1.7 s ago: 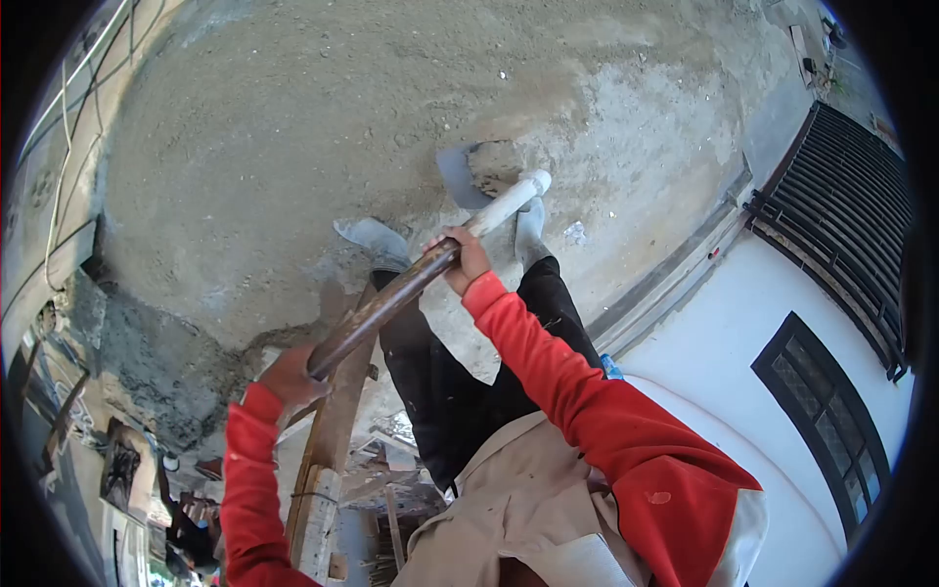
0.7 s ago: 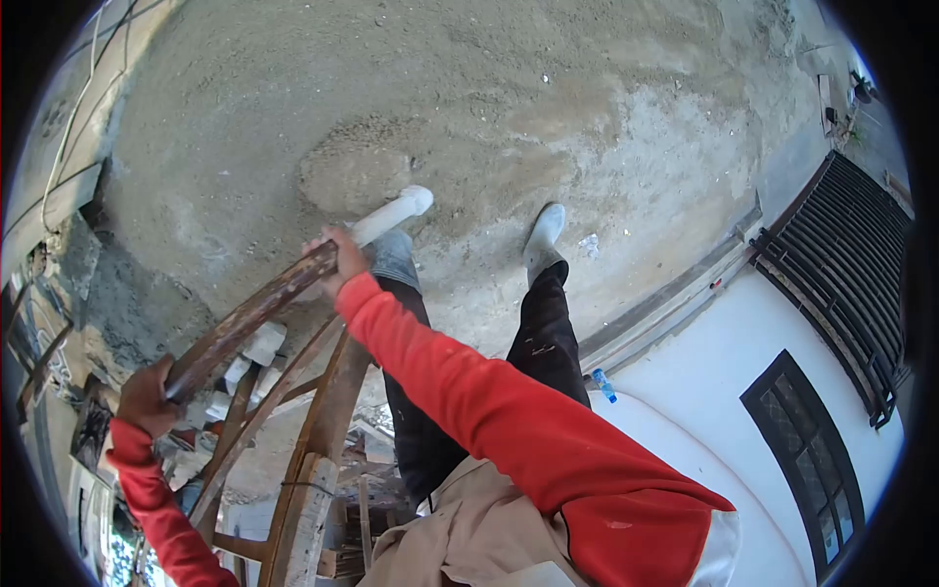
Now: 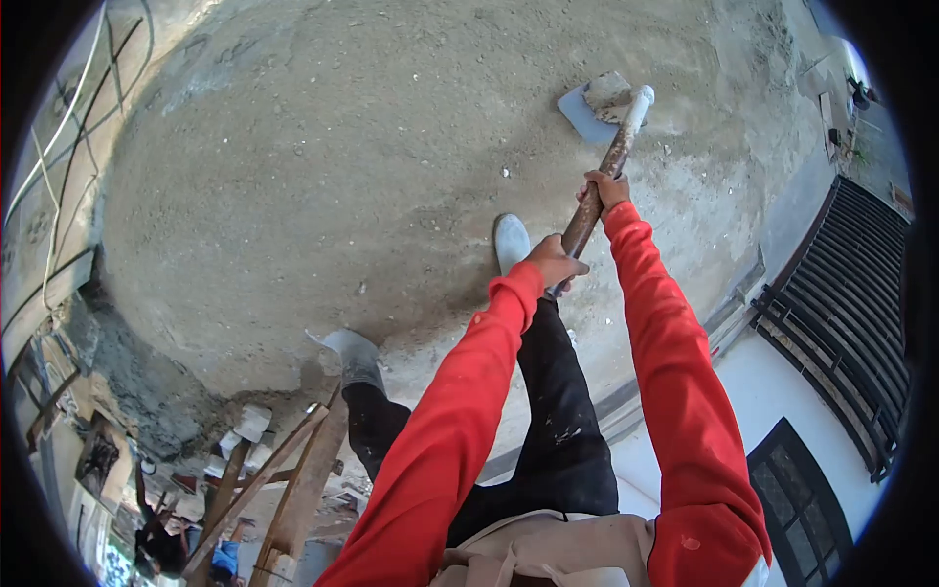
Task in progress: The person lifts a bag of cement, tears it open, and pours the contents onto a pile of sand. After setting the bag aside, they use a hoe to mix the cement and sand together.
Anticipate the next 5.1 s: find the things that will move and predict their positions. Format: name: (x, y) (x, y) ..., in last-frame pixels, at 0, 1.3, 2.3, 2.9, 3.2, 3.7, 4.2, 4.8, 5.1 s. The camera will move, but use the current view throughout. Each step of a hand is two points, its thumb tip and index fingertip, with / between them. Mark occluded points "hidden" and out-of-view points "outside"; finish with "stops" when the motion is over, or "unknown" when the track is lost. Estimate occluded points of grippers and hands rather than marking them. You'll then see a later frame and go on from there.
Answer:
hoe with wooden handle and metal blade: (615, 158) (309, 361) (486, 64) (336, 312) (603, 4) (403, 103) (134, 416) (498, 191) outside
left hand: (587, 266)/(570, 254) (346, 533)/(332, 503) (486, 138)/(480, 150) (330, 527)/(314, 498) (512, 238)/(496, 212) (409, 282)/(396, 287) (248, 549)/(231, 533) (457, 463)/(445, 436) (593, 76)/(568, 72)
right hand: (588, 168)/(594, 171) (288, 380)/(297, 393) (450, 96)/(460, 99) (284, 361)/(294, 369) (562, 20)/(576, 22) (383, 143)/(392, 144) (136, 354)/(143, 355) (461, 187)/(471, 187) outside

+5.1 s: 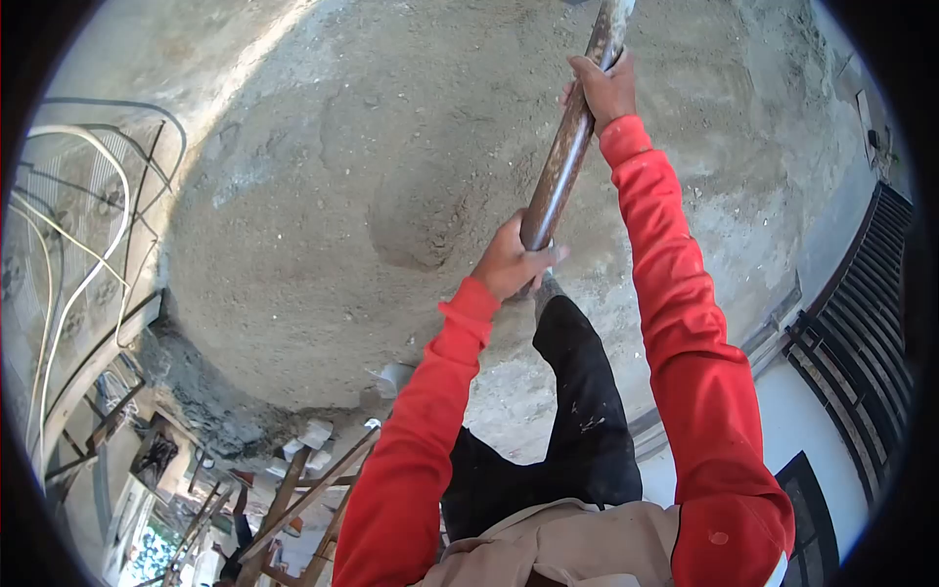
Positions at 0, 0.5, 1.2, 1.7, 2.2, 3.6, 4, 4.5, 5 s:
hoe with wooden handle and metal blade: (607, 41) (470, 154) (326, 429) (534, 6) (531, 63) (606, 28) (593, 126) (666, 150) (462, 267)
left hand: (567, 245)/(553, 227) (489, 268)/(490, 274) (356, 537)/(341, 528) (560, 143)/(550, 156) (581, 130)/(593, 159) (567, 150)/(549, 126) (561, 249)/(545, 237) (595, 238)/(589, 209) (385, 334)/(387, 311)
right hand: (572, 55)/(598, 53) (456, 153)/(467, 149) (291, 470)/(298, 470) (515, 29)/(543, 15) (529, 97)/(544, 72) (581, 46)/(587, 53) (567, 164)/(571, 168) (655, 155)/(638, 162) (465, 242)/(459, 247)

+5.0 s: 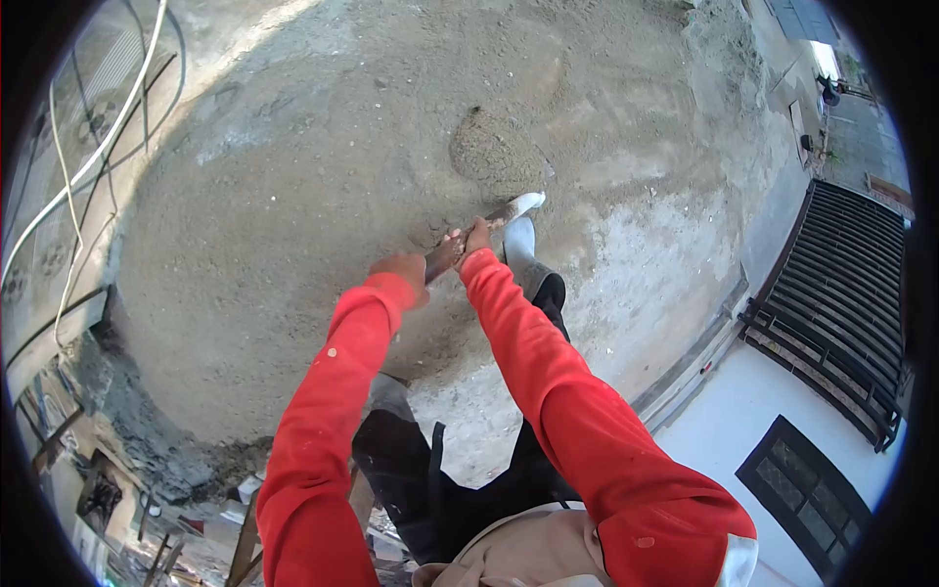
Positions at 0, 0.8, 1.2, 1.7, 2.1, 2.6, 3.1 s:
hoe with wooden handle and metal blade: (484, 226) (582, 241) (599, 216) (321, 417) (363, 383) (583, 122) (264, 309)
left hand: (413, 288)/(411, 265) (472, 369)/(469, 342) (553, 260)/(548, 242) (230, 522)/(222, 503) (321, 547)/(299, 532) (540, 162)/(529, 152) (206, 466)/(192, 441)
right hand: (476, 211)/(465, 220) (572, 228)/(568, 236) (585, 211)/(573, 218) (293, 411)/(284, 420) (324, 418)/(332, 422) (578, 117)/(565, 125) (250, 298)/(247, 322)

